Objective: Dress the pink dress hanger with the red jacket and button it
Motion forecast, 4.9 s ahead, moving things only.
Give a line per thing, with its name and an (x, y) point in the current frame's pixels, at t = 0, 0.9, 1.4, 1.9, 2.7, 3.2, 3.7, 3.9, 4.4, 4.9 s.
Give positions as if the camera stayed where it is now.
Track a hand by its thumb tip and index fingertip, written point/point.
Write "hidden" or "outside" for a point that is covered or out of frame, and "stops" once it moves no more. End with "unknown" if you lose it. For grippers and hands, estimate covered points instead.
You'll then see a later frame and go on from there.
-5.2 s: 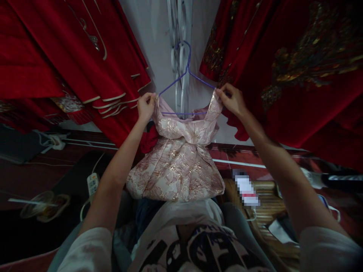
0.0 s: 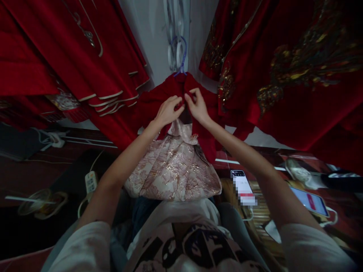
left hand: (183, 106)/(180, 106) (174, 113)/(175, 109) (180, 111)/(179, 110) (184, 111)/(182, 111) (184, 115)/(183, 115) (184, 115)/(187, 112) (185, 125)/(185, 118) (182, 128)/(183, 123) (170, 131)/(170, 129) (183, 125)/(181, 120)
right hand: (187, 92)/(188, 89) (201, 115)/(205, 110) (184, 110)/(185, 105) (184, 110)/(185, 106) (183, 115)/(185, 110) (185, 113)/(187, 108) (186, 111)/(189, 108) (188, 117)/(191, 109) (194, 125)/(199, 124) (182, 123)/(187, 118)

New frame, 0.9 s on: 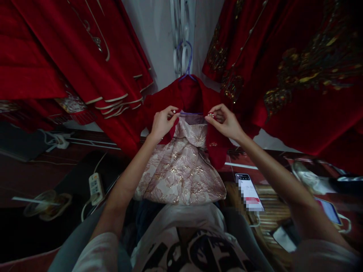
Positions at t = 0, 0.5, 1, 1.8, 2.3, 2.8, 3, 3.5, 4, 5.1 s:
small red jacket: (188, 104) (187, 112) (188, 112) (187, 112) (186, 112) (186, 112) (186, 112) (187, 109) (187, 111) (186, 112)
left hand: (180, 115)/(180, 112) (185, 114)/(184, 113) (189, 113)/(187, 114) (189, 118)/(188, 118) (189, 118)/(192, 115) (190, 127)/(190, 121) (187, 131)/(188, 126) (174, 134)/(174, 131) (188, 128)/(186, 122) (191, 132)/(186, 128)
right hand: (207, 118)/(211, 113) (190, 113)/(191, 108) (189, 113)/(190, 109) (189, 118)/(190, 112) (190, 116)/(192, 111) (191, 114)/(194, 111) (193, 120)/(196, 111) (199, 128)/(204, 127) (187, 125)/(192, 121) (190, 125)/(196, 117)

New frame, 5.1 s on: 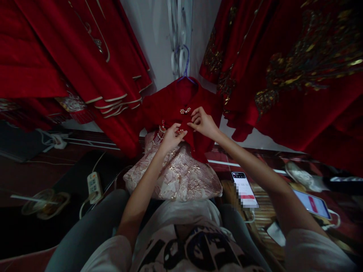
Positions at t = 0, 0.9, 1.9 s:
left hand: (187, 130)/(183, 127) (178, 126)/(178, 122) (169, 128)/(168, 126)
right hand: (186, 124)/(192, 116) (181, 127)/(178, 123) (183, 123)/(183, 119)

